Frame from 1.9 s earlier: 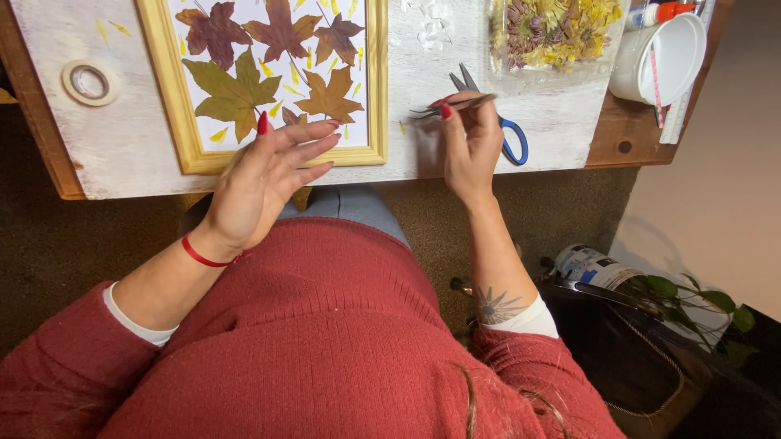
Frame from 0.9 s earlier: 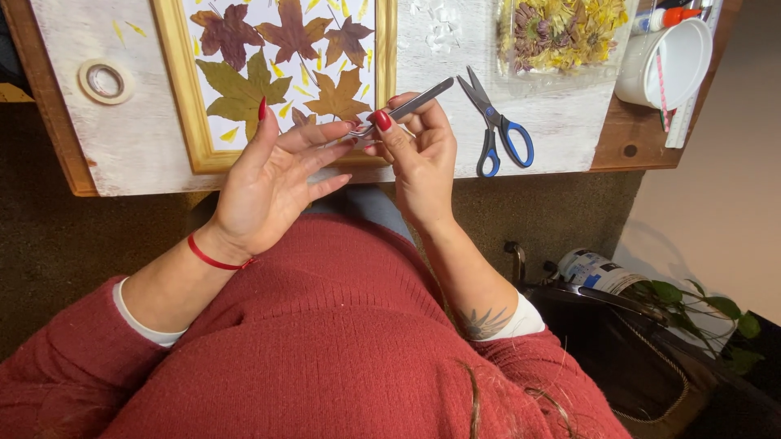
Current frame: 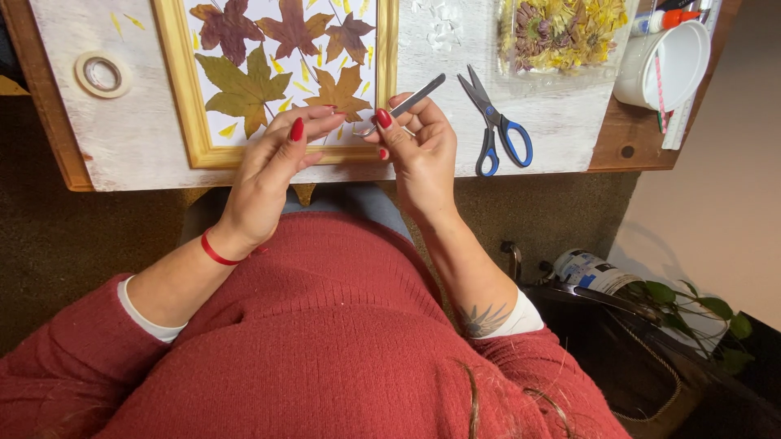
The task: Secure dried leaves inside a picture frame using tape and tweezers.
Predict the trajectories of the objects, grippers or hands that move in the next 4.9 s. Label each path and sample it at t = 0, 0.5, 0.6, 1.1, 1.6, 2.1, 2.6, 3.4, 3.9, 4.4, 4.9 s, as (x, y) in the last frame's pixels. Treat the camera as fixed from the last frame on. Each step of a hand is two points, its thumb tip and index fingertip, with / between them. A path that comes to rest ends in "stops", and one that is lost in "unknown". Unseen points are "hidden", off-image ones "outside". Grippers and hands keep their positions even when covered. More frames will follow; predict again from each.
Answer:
metal tweezers: (404, 105) (394, 102) (392, 101) (400, 101) (421, 112) (405, 105) stops
left hand: (295, 127)/(332, 121) (279, 122)/(335, 122) (279, 120)/(336, 125) (286, 125)/(336, 127) (324, 154)/(325, 128) (345, 184)/(343, 147) (352, 190)/(350, 136) (357, 186)/(358, 131) stops
right hand: (384, 117)/(389, 103) (380, 115)/(380, 99) (378, 115)/(378, 98) (380, 114)/(384, 104) (399, 124)/(405, 117) (387, 121)/(391, 110) stops

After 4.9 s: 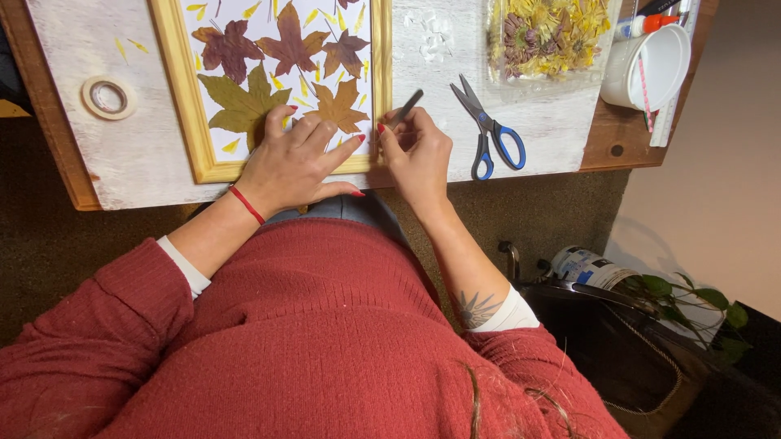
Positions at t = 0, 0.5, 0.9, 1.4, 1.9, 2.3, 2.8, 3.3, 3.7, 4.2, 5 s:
metal tweezers: (399, 115) (455, 112) (460, 105) (430, 100) (436, 96) (430, 102) (444, 96) (439, 94) (427, 98) (417, 82) (394, 107)
small yellow petal: hidden (411, 136) (411, 136) (411, 136) (411, 136) (411, 136) (411, 136) (411, 136) (416, 138) (402, 140) (378, 143)
left hand: (357, 191)/(358, 135) (357, 189)/(355, 138) (361, 193)/(361, 136) (359, 192)/(350, 143) (360, 197)/(351, 147) (413, 205)/(399, 150) (418, 199)/(405, 140) (418, 203)/(409, 145) (418, 205)/(412, 147) (383, 205)/(374, 162) (370, 197)/(357, 157)
right hand: (385, 128)/(390, 119) (437, 124)/(443, 113) (445, 119)/(452, 102) (419, 118)/(424, 102) (433, 112)/(435, 96) (427, 119)/(430, 105) (436, 112)/(439, 98) (431, 112)/(434, 96) (422, 114)/(423, 100) (409, 104)/(409, 88) (386, 122)/(389, 109)

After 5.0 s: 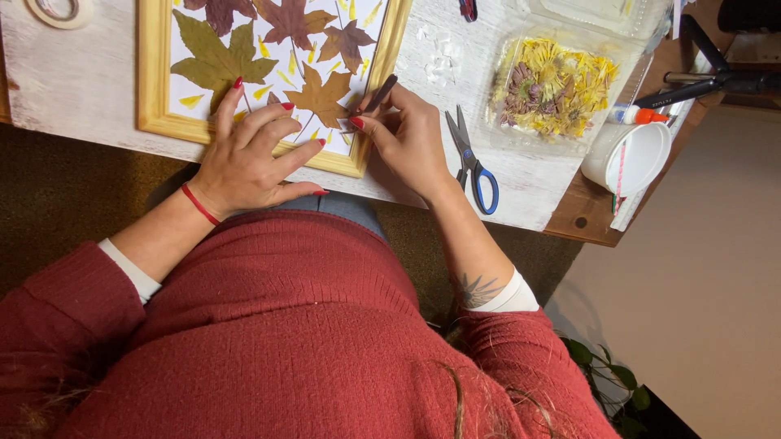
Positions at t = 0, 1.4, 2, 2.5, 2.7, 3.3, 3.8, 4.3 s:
metal tweezers: (372, 105) (395, 101) (409, 115) (370, 83) (365, 82) (364, 84) (413, 93) (423, 103)
left hand: (321, 194)/(318, 146) (332, 206)/(341, 139) (334, 208)/(343, 131) (332, 207)/(344, 135) (333, 207)/(340, 136) (333, 206)/(343, 136) (336, 205)/(340, 126) (313, 197)/(320, 110)
right hand: (360, 119)/(367, 106) (380, 120)/(385, 101) (391, 128)/(399, 112) (364, 102)/(377, 70) (360, 101)/(370, 69) (360, 105)/(367, 77) (399, 112)/(408, 92) (407, 117)/(416, 100)

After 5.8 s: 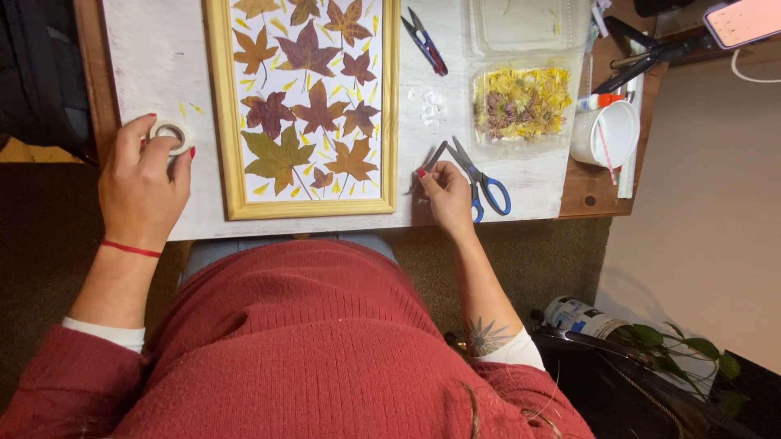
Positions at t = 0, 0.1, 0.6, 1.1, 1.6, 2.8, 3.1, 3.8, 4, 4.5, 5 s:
metal tweezers: (430, 166) (428, 165) (417, 165) (418, 155) (413, 159) stops
roll of white tape: (168, 138) (173, 136) (191, 129) (203, 127) (184, 143) (162, 147) (167, 143) (198, 144) (199, 144) (271, 173) (301, 184)
left hand: (184, 157)/(172, 149) (187, 156)/(175, 148) (194, 138)/(187, 137) (215, 145)/(203, 116) (202, 158)/(184, 132) (186, 161)/(168, 135) (191, 158)/(173, 132) (216, 157)/(202, 130) (217, 159)/(202, 131) (281, 190)/(276, 146) (307, 200)/(300, 153)
right hand: (423, 174)/(426, 174) (423, 174)/(427, 173) (421, 176)/(427, 172) (412, 166)/(427, 158) (308, 223)/(316, 188) (273, 232)/(264, 187) (286, 230)/(275, 180) (319, 201)/(319, 152) (320, 201)/(319, 150) (342, 176)/(346, 157) (319, 188)/(326, 161)

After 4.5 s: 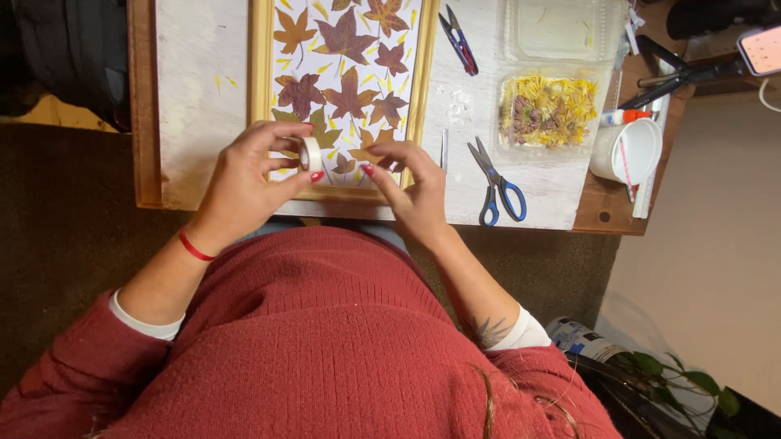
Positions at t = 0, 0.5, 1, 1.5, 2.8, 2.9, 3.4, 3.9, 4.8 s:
roll of white tape: (310, 155) (338, 166) (341, 170) (351, 172) (358, 179) (357, 180) (354, 179) (356, 178) (360, 173)
left hand: (311, 176)/(311, 131) (338, 187)/(337, 138) (337, 185)/(348, 153) (341, 186)/(352, 154) (351, 191)/(353, 167) (351, 191)/(354, 165) (346, 190)/(352, 165) (351, 193)/(350, 161) (356, 194)/(361, 157)
right hand: (370, 167)/(376, 149) (350, 176)/(360, 149) (353, 176)/(366, 159) (355, 186)/(376, 170) (364, 190)/(380, 177) (365, 191)/(376, 177) (363, 191)/(371, 173) (373, 175)/(375, 168) (485, 207)/(498, 192)

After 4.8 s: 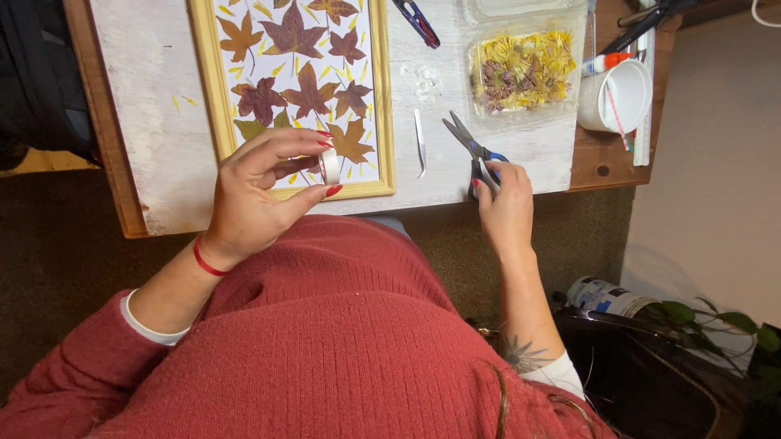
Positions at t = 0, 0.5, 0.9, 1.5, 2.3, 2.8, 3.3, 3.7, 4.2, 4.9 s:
roll of white tape: (330, 166) (340, 176) (338, 183) (342, 190) (341, 204) (342, 204) (348, 205) (250, 155) (184, 167) (159, 172)
blue-handled scissors: (478, 155) (482, 155) (473, 163) (443, 194) (418, 186) (416, 187) (417, 187) (439, 168) (470, 172) (467, 164)
left hand: (329, 188)/(326, 149) (337, 195)/(338, 155) (332, 201)/(333, 162) (333, 205)/(341, 171) (334, 215)/(347, 180) (338, 218)/(348, 182) (342, 224)/(351, 178) (256, 176)/(222, 105) (196, 180)/(184, 146) (190, 136)/(193, 124)
right hand: (478, 183)/(488, 165) (484, 185)/(497, 162) (481, 192)/(502, 159) (457, 232)/(448, 174) (457, 210)/(425, 161) (462, 205)/(425, 162) (459, 204)/(424, 165) (449, 207)/(440, 162) (465, 197)/(482, 171) (472, 188)/(483, 156)

